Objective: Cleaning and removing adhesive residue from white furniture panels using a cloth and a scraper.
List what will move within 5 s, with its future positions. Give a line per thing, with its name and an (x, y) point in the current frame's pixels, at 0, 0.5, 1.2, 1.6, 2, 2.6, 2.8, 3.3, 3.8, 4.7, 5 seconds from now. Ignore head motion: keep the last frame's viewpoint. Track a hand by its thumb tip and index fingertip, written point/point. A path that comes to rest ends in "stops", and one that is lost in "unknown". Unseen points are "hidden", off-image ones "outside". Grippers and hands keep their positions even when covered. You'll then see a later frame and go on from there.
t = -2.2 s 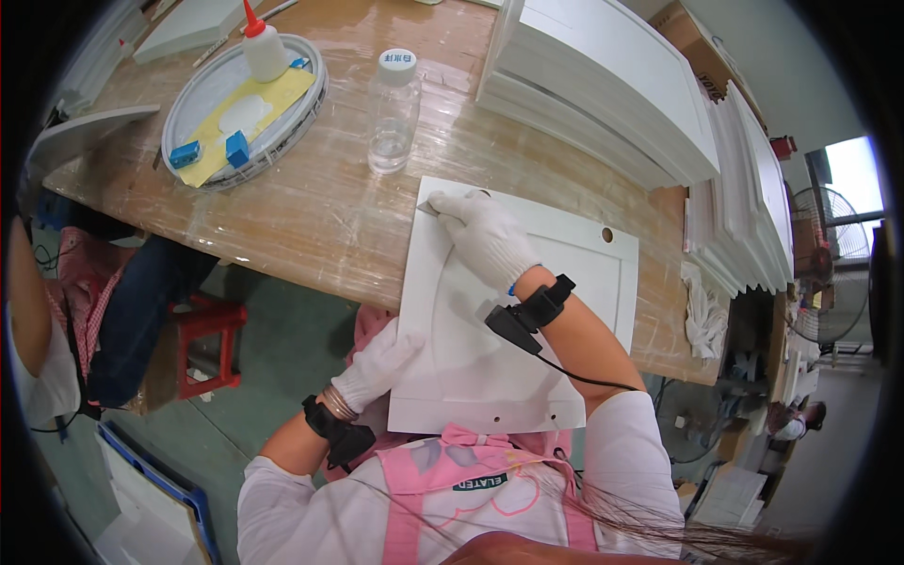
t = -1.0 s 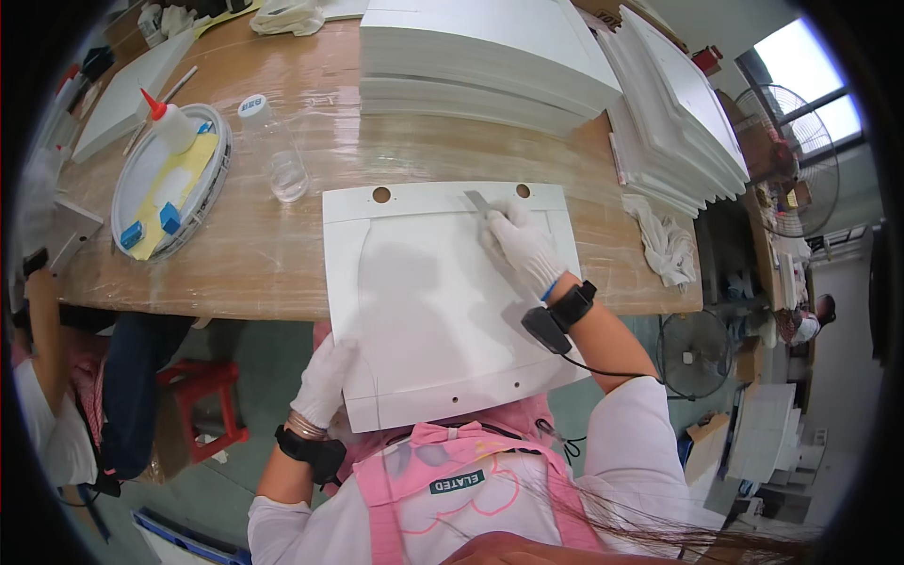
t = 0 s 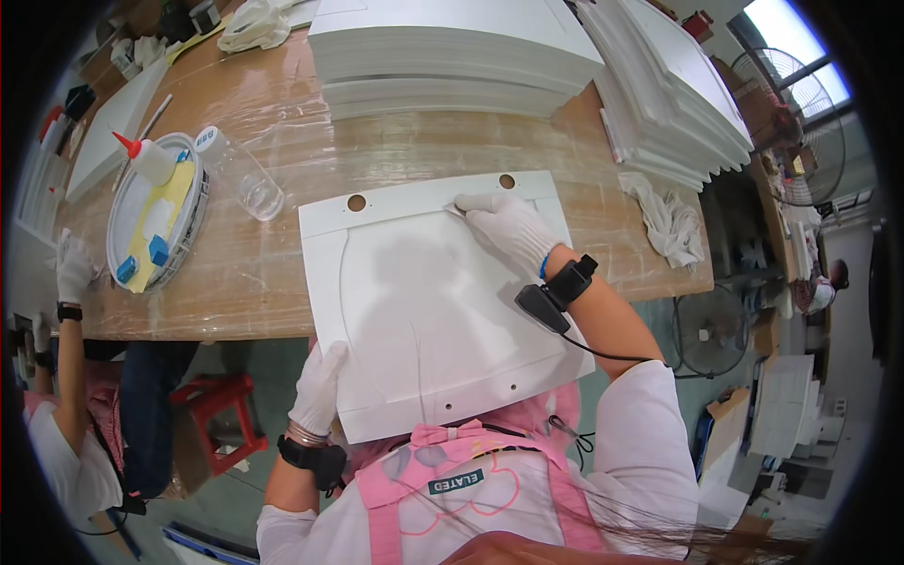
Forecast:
metal scraper blade: (455, 210) (493, 118) (405, 196) (390, 182) (394, 168) (395, 216) (403, 214) (384, 221) (378, 222) (386, 249) (530, 205)
right hand: (472, 215)/(453, 207) (495, 132)/(488, 136) (425, 204)/(408, 191) (408, 183)/(399, 179) (416, 175)/(416, 174) (426, 218)/(424, 217) (428, 217)/(427, 216) (415, 227)/(415, 224) (412, 227)/(410, 222) (417, 247)/(408, 242) (549, 213)/(546, 203)

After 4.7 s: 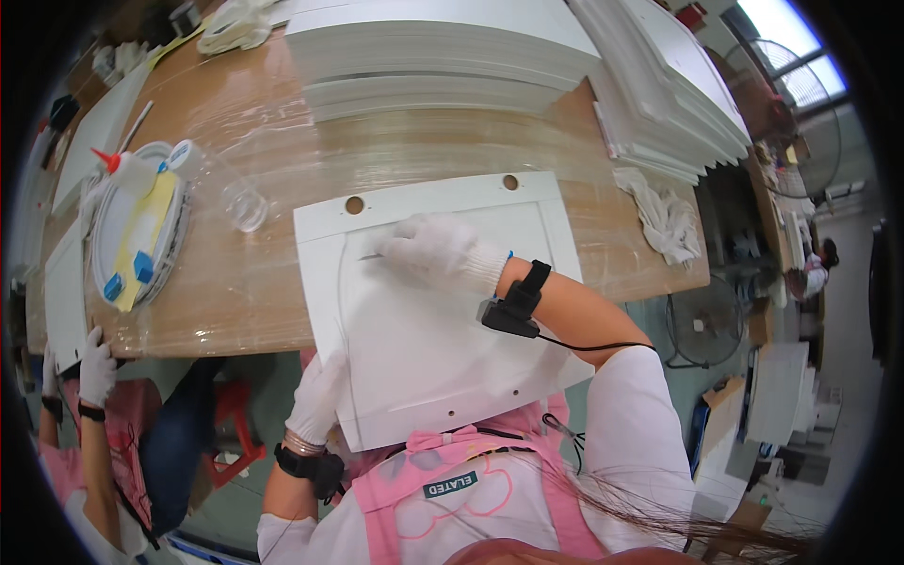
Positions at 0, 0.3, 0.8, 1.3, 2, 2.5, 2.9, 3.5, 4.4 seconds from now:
white cabinet door panel: (442, 307) (443, 306) (438, 304) (438, 304) (440, 302) (420, 306) stops
metal scraper blade: (373, 256) (521, 204) (506, 201) (514, 203) (519, 204) (576, 211) (534, 228) (510, 206) (490, 204)
left hand: (340, 356)/(348, 344) (333, 350)/(344, 344) (326, 352)/(336, 346) (326, 353)/(334, 346) (327, 350)/(338, 347) (296, 357)/(300, 338) (288, 365)/(293, 350) (298, 359)/(302, 346) (295, 362)/(302, 350)
right hand: (405, 252)/(396, 247) (541, 212)/(538, 202) (524, 203)/(520, 199) (535, 208)/(532, 201) (539, 204)/(535, 198) (588, 219)/(580, 224) (551, 240)/(547, 227) (529, 217)/(525, 203) (515, 210)/(509, 198)

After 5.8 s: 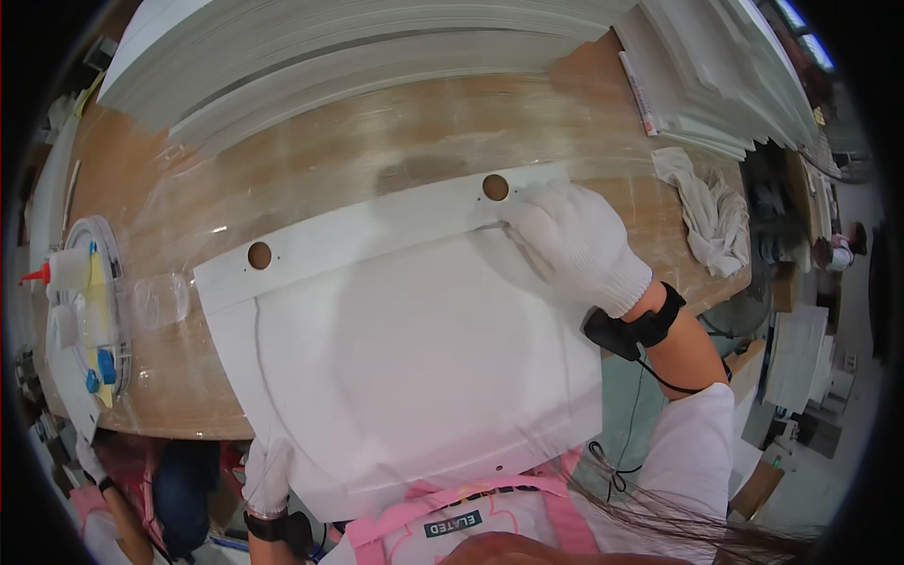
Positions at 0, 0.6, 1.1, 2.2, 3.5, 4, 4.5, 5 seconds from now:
white cabinet door panel: (407, 346) (415, 338) (424, 354) (442, 314) (421, 304) stops
metal scraper blade: (489, 226) (475, 316) (541, 391) (598, 386) (647, 208) (646, 199) stops
white cleaning cloth: (709, 212) (709, 212) (709, 212) (709, 212) (709, 212) (702, 207) (675, 188) (726, 239)
clear plastic bottle with white cap: (138, 307) (138, 307) (138, 307) (138, 307) (138, 307) (141, 310) (143, 362) (205, 377)
left hand: (280, 442)/(280, 418) (285, 419)/(285, 392) (288, 459)/(272, 429) (311, 429)/(339, 412) (298, 454)/(294, 432) (158, 290)/(97, 271) (189, 362)/(130, 313) (192, 361)/(173, 319)
right hand: (524, 238)/(510, 219) (506, 304)/(502, 287) (562, 385)/(548, 365) (598, 381)/(601, 366) (648, 215)/(643, 194) (706, 197)/(725, 177) (698, 191)/(716, 177) (775, 244)/(772, 222)

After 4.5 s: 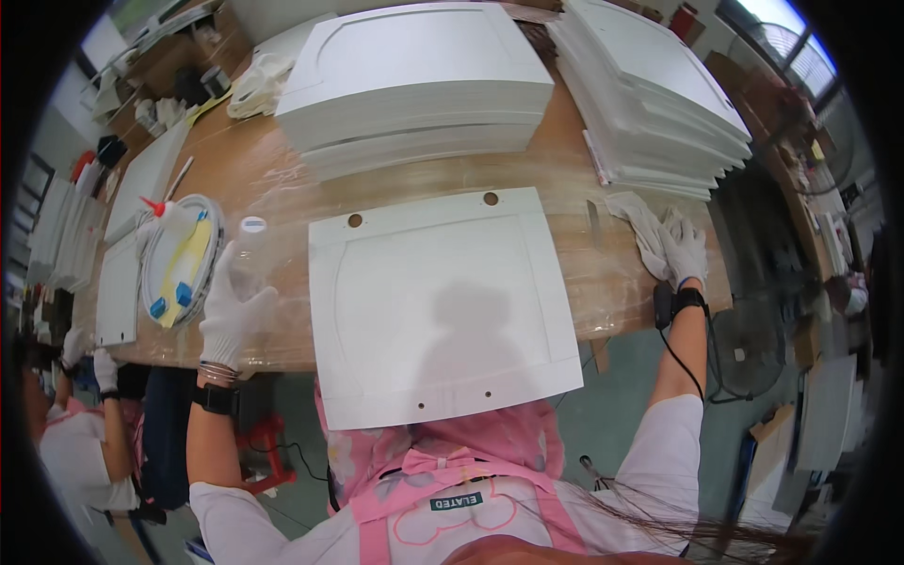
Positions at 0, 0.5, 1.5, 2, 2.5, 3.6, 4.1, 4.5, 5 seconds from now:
white cabinet door panel: (441, 304) (441, 304) (441, 304) (441, 304) (444, 298) (372, 401) stops
white cleaning cloth: (650, 237) (672, 249) (470, 337) (431, 282) (341, 261) (301, 305) stops
clear plastic bottle with white cap: (250, 263) (290, 287) (277, 238) (242, 244) stops
left hand: (271, 291)/(237, 249) (269, 297)/(270, 263) (287, 267)/(254, 229) (273, 281)/(241, 267) (363, 400)/(375, 392) (221, 300)/(239, 292) (353, 442)/(344, 417) (368, 437)/(360, 419) (452, 416)/(455, 407)
right hand: (665, 232)/(683, 220) (708, 235)/(703, 220) (466, 340)/(436, 307) (428, 266)/(405, 239) (337, 279)/(321, 267) (288, 332)/(236, 327) (292, 456)/(250, 437) (303, 467)/(283, 454) (268, 379)/(292, 391)

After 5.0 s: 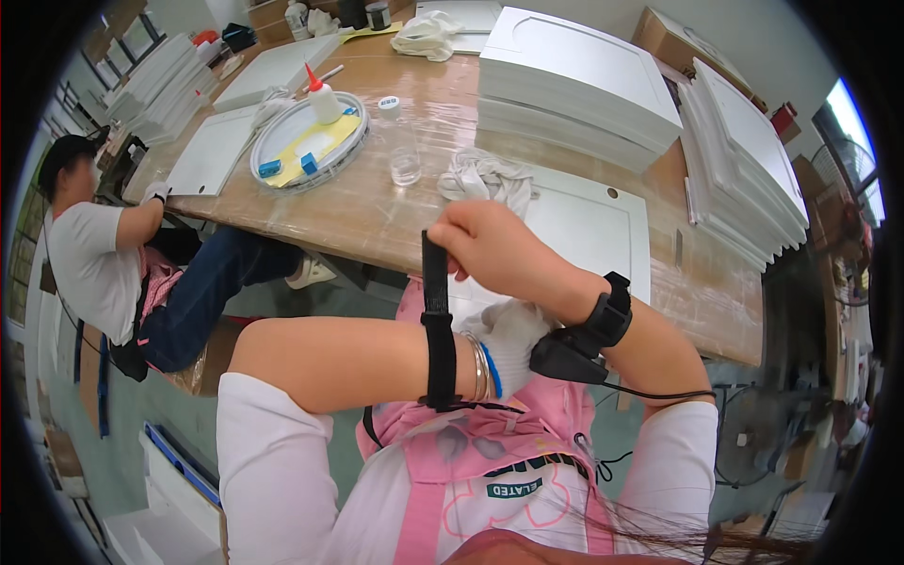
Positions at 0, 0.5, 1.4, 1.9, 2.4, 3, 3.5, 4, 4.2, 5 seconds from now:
left hand: (550, 336)/(555, 330) (526, 356)/(529, 349) (502, 345)/(511, 343) (479, 319)/(494, 318) (511, 213)/(519, 212) (481, 118)/(496, 129) (496, 129)/(508, 147) (503, 123)/(516, 141) (502, 128)/(512, 141) (419, 128)/(434, 128)
right hand: (428, 230)/(440, 253) (425, 271)/(434, 292) (431, 327)/(426, 313) (435, 325)/(420, 310) (464, 291)/(446, 270) (412, 334)/(406, 273) (440, 268)/(404, 292) (439, 280)/(401, 303) (450, 265)/(402, 309) (482, 230)/(481, 225)

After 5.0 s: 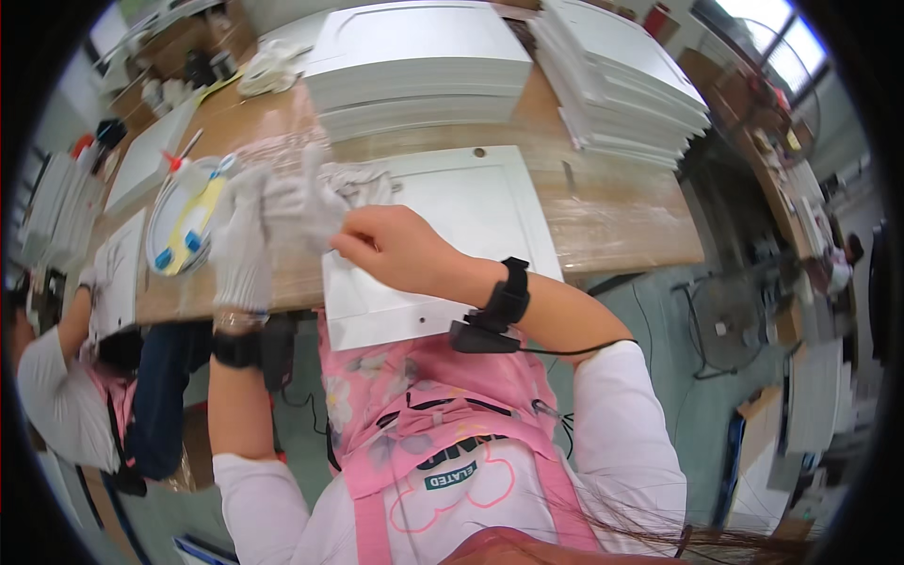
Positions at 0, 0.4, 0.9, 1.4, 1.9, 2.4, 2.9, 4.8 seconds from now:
left hand: (251, 181)/(268, 172) (307, 243)/(312, 221) (464, 333)/(474, 298) (461, 306)/(454, 308) (472, 296)/(460, 303) (471, 316)/(455, 316) (482, 311)/(469, 309) (475, 317)/(479, 325)
right hand: (337, 251)/(337, 245) (333, 291)/(284, 238) (358, 345)/(353, 338) (336, 404)/(334, 395) (336, 421)/(322, 394) (362, 410)/(356, 389) (381, 406)/(370, 397) (355, 385)/(358, 380)

